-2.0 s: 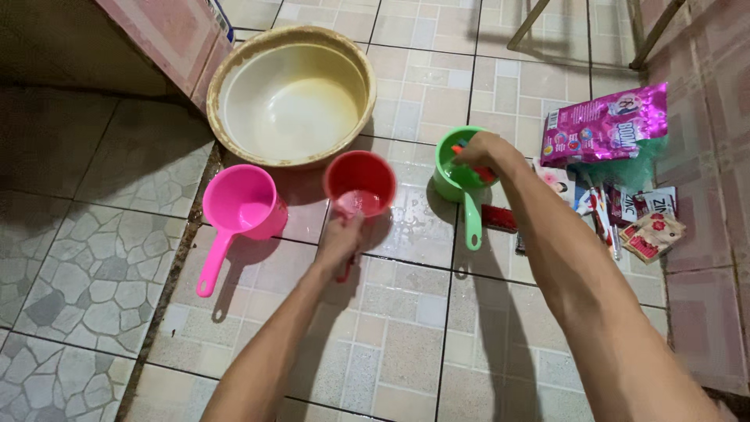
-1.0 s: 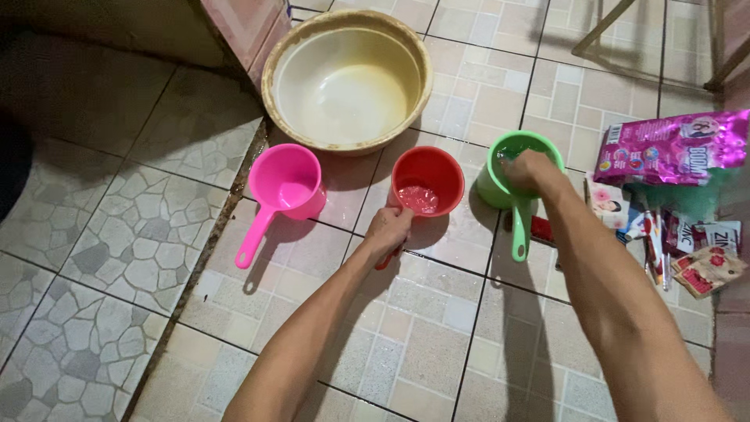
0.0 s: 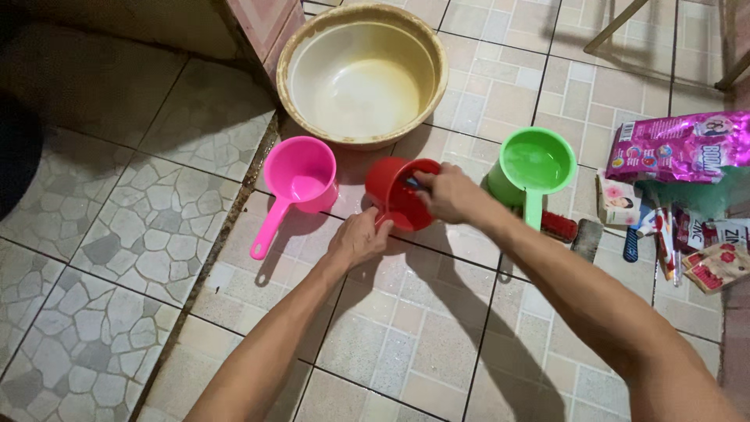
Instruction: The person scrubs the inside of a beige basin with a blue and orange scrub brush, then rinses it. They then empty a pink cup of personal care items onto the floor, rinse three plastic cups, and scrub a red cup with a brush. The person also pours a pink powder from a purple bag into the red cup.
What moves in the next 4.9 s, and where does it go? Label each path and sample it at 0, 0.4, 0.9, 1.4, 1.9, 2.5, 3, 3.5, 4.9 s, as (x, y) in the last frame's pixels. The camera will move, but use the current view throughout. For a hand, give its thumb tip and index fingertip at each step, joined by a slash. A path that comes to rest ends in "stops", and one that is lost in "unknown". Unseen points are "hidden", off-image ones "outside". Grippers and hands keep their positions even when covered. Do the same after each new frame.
red plastic cup with handle: (402, 191) (394, 184) (391, 182) (387, 185) (385, 185) (378, 181) (378, 178) (394, 185) (391, 199)
blue and orange scrub brush: (417, 184) (411, 187) (404, 190) (398, 192) (405, 195) (395, 199) (376, 205) (401, 198) (406, 194)
left hand: (387, 224)/(378, 227) (380, 222)/(368, 225) (375, 215)/(367, 223) (371, 212)/(364, 220) (368, 209)/(362, 217) (364, 206)/(354, 215) (364, 205)/(356, 216) (381, 215)/(372, 223) (376, 203)/(351, 201)
right hand: (422, 196)/(417, 174) (388, 212)/(392, 214) (391, 210)/(394, 210) (396, 213)/(400, 199) (411, 221)/(402, 196) (402, 221)/(394, 198) (379, 207)/(374, 195) (392, 213)/(394, 209) (408, 210)/(399, 191)

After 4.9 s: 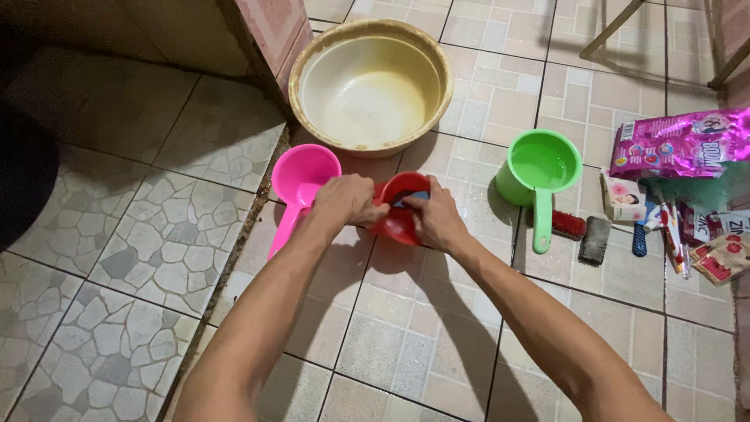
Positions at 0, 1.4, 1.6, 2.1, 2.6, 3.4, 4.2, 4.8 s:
red plastic cup with handle: (398, 205) (400, 194) (393, 193) (380, 196) (368, 200) (375, 193) (377, 188) (377, 195)
blue and orange scrub brush: (411, 200) hidden (399, 214) (393, 211) (387, 207) hidden hidden (397, 198)
left hand: (384, 210)/(359, 208) (395, 214)/(391, 183) (384, 214)/(377, 187) (390, 212)/(370, 188) (361, 205)/(357, 195) (367, 199)/(364, 183) (373, 197)/(369, 185) (367, 194)/(364, 183)
right hand: (414, 216)/(405, 198) (397, 233)/(401, 229) (394, 233)/(392, 225) (372, 237)/(373, 230) (386, 232)/(383, 207) (383, 219)/(388, 219) (374, 223)/(380, 222) (394, 219)/(391, 200)

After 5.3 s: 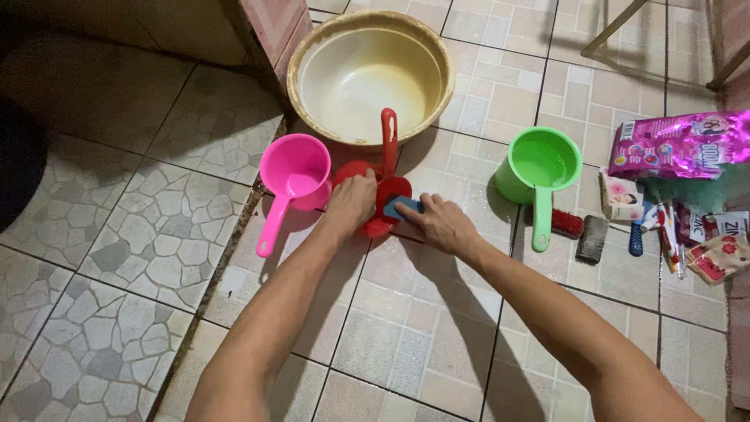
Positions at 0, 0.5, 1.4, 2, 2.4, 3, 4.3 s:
blue and orange scrub brush: (402, 207) (397, 203) (394, 201) (392, 200) (395, 211) (390, 218) (381, 191)
left hand: (365, 193)/(365, 184) (373, 185)/(372, 156) (382, 216)/(360, 173) (375, 214)/(358, 169) (363, 210)/(348, 165) (373, 209)/(352, 165) (348, 193)/(337, 167)
right hand: (407, 229)/(398, 208) (400, 210)/(401, 197) (380, 223)/(383, 223) (393, 215)/(398, 214) (399, 226)/(392, 207) (384, 231)/(382, 218) (389, 210)/(379, 188)

